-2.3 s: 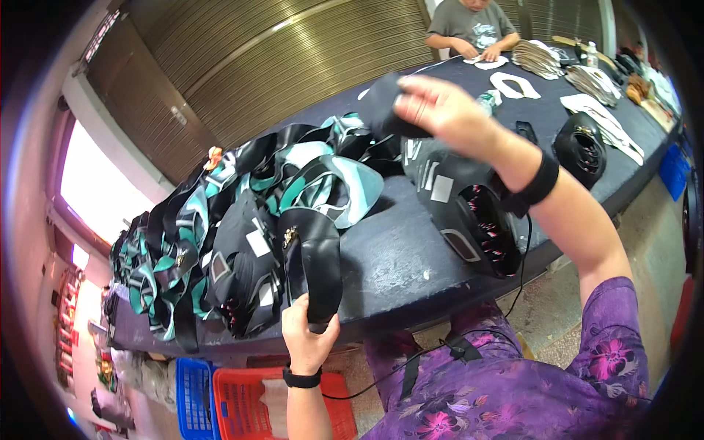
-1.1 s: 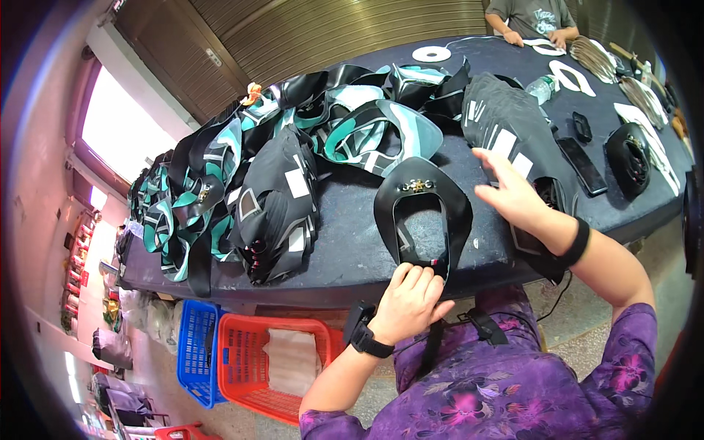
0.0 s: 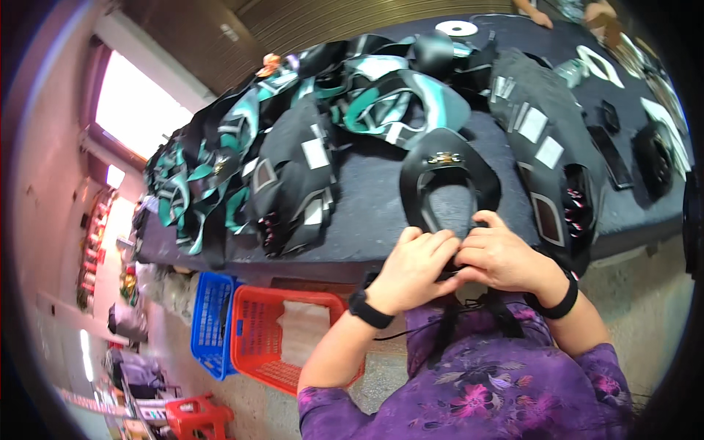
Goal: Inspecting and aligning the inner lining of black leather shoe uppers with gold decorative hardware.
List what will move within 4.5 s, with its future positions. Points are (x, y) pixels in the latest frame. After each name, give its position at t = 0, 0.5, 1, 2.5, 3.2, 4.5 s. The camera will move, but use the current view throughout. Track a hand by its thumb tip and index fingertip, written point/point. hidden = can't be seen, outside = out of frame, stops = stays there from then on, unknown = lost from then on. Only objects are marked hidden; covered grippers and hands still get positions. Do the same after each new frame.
black leather shoe upper with gold buckle: (448, 181) (460, 178) (457, 182) (456, 187) (451, 189) (469, 212)
black shoe lining piece: (448, 187) (457, 182) (456, 184) (454, 192) (451, 194) (439, 200)
left hand: (455, 284)/(456, 246) (446, 285)/(450, 261) (452, 276)/(450, 250) (461, 258)/(460, 242) (461, 260)/(456, 250) (449, 292)/(447, 275)
right hand: (463, 278)/(462, 265) (470, 280)/(466, 260) (470, 269)/(464, 249) (476, 246)/(471, 233) (469, 236)/(472, 234) (494, 265)/(480, 257)

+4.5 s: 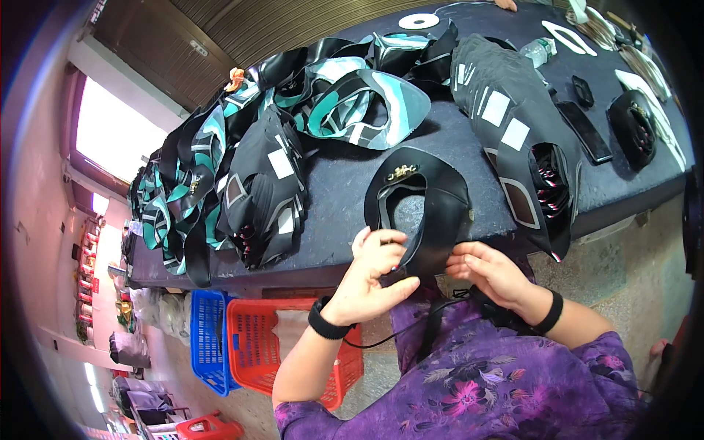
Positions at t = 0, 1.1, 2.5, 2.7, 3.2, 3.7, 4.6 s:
black leather shoe upper with gold buckle: (431, 207) (438, 233) (453, 227) (447, 215) (398, 200) (404, 200) (414, 199)
black shoe lining piece: (398, 198) (409, 231) (430, 239) (431, 238) (403, 213) (411, 213) (442, 210)
left hand: (416, 289)/(413, 272) (400, 308)/(397, 309) (412, 337)/(398, 336) (422, 345)/(417, 335) (439, 311)/(426, 282) (419, 270)/(429, 255) (435, 276)/(440, 269)
right hand: (464, 257)/(450, 249) (454, 240)/(437, 239) (475, 238)/(455, 228) (468, 224)/(458, 221) (450, 304)/(435, 260) (469, 304)/(469, 287) (492, 288)/(501, 269)

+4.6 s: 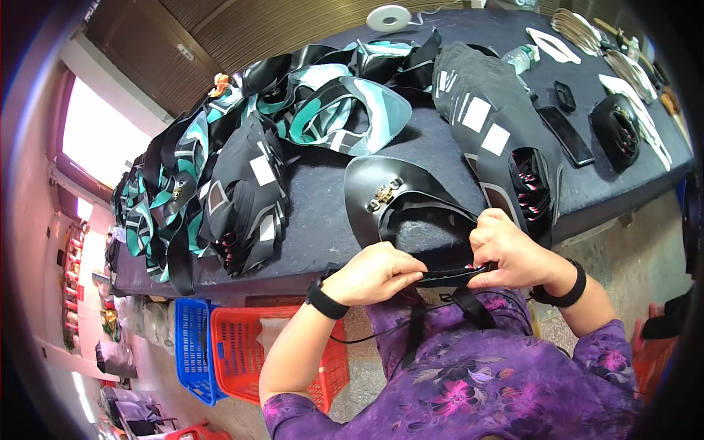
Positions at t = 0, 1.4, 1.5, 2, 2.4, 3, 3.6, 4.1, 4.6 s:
black leather shoe upper with gold buckle: (396, 203) (388, 190) (391, 186) (393, 218) (391, 216) (399, 243) (495, 366) (501, 360) (486, 356)
black shoe lining piece: (424, 214) (427, 207) (427, 208) (431, 225) (432, 228) (428, 330) (470, 341) (453, 335) (447, 310)
left hand: (418, 280)/(423, 272) (439, 261)/(447, 248) (431, 255)/(436, 239) (375, 240)/(404, 236) (380, 247)/(392, 229) (358, 289)/(375, 277) (416, 376)/(453, 378) (437, 391)/(478, 399) (398, 362)/(431, 358)
right hand: (475, 290)/(484, 271) (448, 277)/(449, 259) (446, 277)/(447, 259) (429, 292)/(419, 262) (431, 291)/(420, 262) (461, 225)/(439, 207) (526, 337)/(483, 320) (471, 316)/(460, 329) (485, 324)/(463, 319)

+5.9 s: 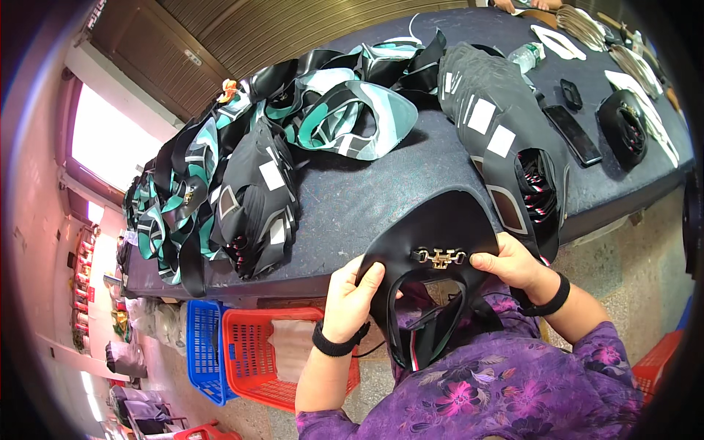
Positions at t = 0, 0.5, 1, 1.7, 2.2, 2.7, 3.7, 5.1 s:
black leather shoe upper with gold buckle: (431, 262) (430, 258) (430, 253) (437, 245) (447, 246) (439, 248) (431, 255) (412, 220)
black shoe lining piece: (418, 335) (422, 334) (423, 332) (428, 333) (435, 332) (433, 328) (436, 325) (415, 229)
left hand: (381, 264)/(393, 257) (378, 267)/(391, 260) (378, 262)/(391, 254) (390, 252)/(381, 217) (393, 257)/(402, 235) (397, 245)/(417, 240) (409, 262)/(415, 255) (396, 279)/(390, 238)
right hand: (471, 262)/(457, 263) (478, 244)/(461, 240) (478, 247)/(464, 232) (486, 228)/(461, 211) (485, 215)/(468, 220) (480, 218)/(453, 216) (459, 232)/(436, 229) (455, 238)/(450, 230)

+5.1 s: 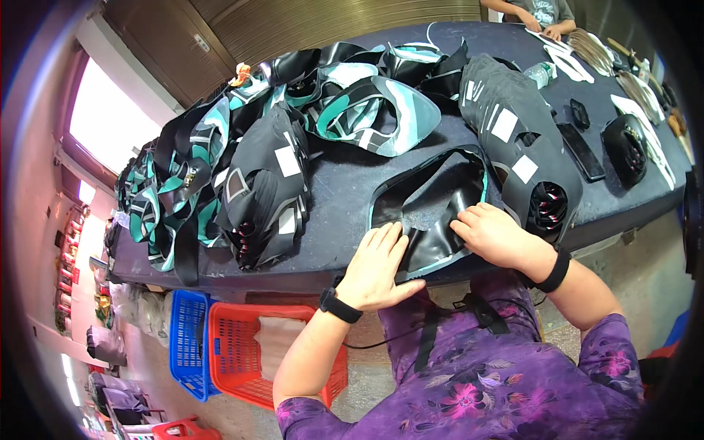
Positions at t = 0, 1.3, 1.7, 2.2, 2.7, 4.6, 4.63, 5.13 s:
black leather shoe upper with gold buckle: (429, 220) (425, 213) (424, 214) (424, 212) (426, 216) (409, 191) (405, 181) (367, 227)
black shoe lining piece: (431, 229) (425, 224) (427, 226) (427, 227) (428, 229) (411, 155) (408, 151) (349, 228)
left hand: (409, 279)/(406, 236) (433, 266)/(405, 238) (432, 266)/(404, 237) (429, 267)/(404, 238) (415, 275)/(420, 235) (391, 223)/(390, 196) (382, 209)/(383, 184) (427, 233)/(425, 207)
right hand: (469, 240)/(465, 232) (457, 257)/(452, 242) (462, 246)/(459, 240) (463, 232)/(461, 225) (470, 251)/(466, 242) (458, 239)/(443, 223) (459, 241)/(443, 225) (447, 235)/(443, 220)

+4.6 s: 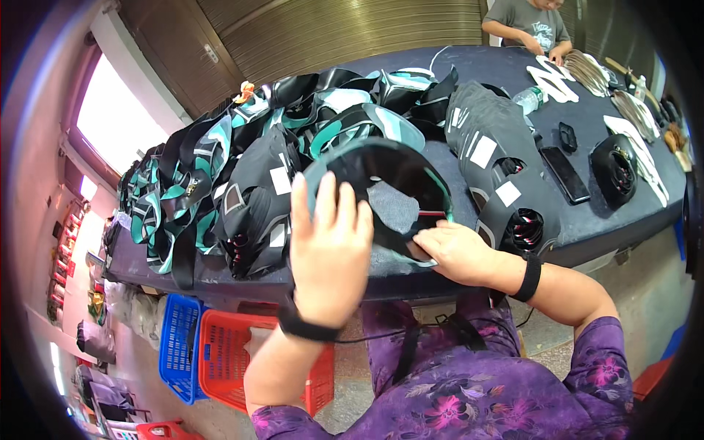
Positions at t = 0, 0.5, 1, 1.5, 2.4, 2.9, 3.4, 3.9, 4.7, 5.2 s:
black leather shoe upper with gold buckle: (383, 203) (351, 244) (425, 184) (372, 232) (402, 206) (363, 244) (350, 246) (352, 237) (364, 239) (375, 247)
black shoe lining piece: (387, 176) (334, 244) (419, 174) (357, 227) (396, 197) (343, 243) (334, 246) (333, 236) (345, 239) (362, 251)
left hand: (356, 227)/(360, 205) (406, 251)/(405, 227) (407, 252)/(405, 231) (405, 260)/(410, 230) (410, 261)/(433, 238) (405, 282)/(396, 242) (405, 254)/(395, 238) (399, 237)/(388, 239) (399, 273)/(399, 250) (429, 258)/(424, 235)
right hand: (436, 260)/(421, 245) (426, 254)/(423, 241) (458, 245)/(463, 239) (441, 250)/(446, 245) (455, 247)/(452, 237) (439, 259)/(439, 245) (442, 266)/(431, 242) (443, 269)/(429, 246) (442, 243)/(430, 228) (456, 241)/(455, 236)

